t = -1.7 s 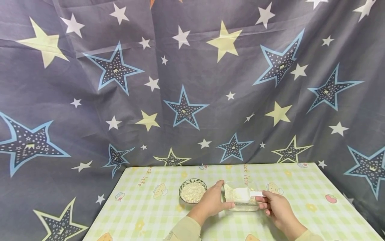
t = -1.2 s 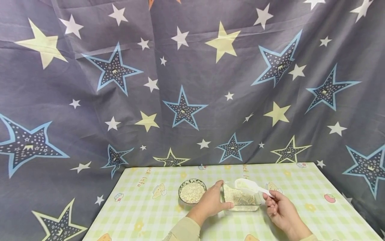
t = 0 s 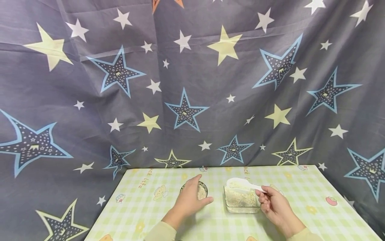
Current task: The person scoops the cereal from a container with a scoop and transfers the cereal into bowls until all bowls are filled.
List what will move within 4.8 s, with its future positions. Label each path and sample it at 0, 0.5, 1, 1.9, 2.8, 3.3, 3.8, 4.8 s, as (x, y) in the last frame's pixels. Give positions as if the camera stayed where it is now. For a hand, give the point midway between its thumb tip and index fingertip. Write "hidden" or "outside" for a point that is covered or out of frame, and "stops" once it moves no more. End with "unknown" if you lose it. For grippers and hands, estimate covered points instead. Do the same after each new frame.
white plastic scoop: (244, 185) (230, 182) (220, 182) (207, 186) (205, 183) (204, 185) (204, 185) (226, 179)
left hand: (203, 184) (191, 187) (188, 189) (188, 190) (188, 190) (188, 190) (188, 190) (206, 189)
right hand: (255, 186) (241, 180) (231, 178) (214, 178) (205, 177) (207, 186) (208, 187) (229, 180)

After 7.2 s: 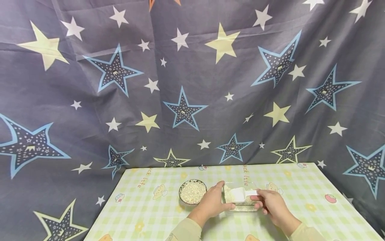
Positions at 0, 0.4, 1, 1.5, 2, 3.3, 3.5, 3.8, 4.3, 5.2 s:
white plastic scoop: (242, 194) (249, 188) (248, 183) (246, 184) (237, 186) (206, 188) (205, 187) (204, 186) (203, 184) (202, 183)
left hand: (223, 192) (224, 191) (218, 186) (201, 184) (193, 189) (187, 190) stops
right hand: (251, 190) (259, 187) (260, 185) (257, 186) (248, 187) (216, 180) (212, 180) (209, 179) (206, 179) (204, 185)

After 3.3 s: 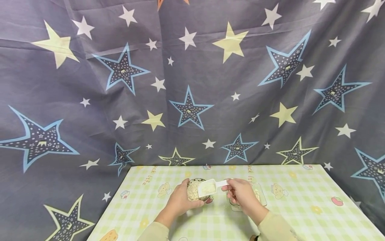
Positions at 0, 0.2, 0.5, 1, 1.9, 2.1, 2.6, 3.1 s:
white plastic scoop: (211, 187) (210, 187) (209, 186) (209, 183) (207, 182) (207, 182) (227, 177) (255, 191)
right hand: (221, 180) (217, 179) (214, 178) (211, 178) (210, 184) (210, 183) (232, 173) (263, 182)

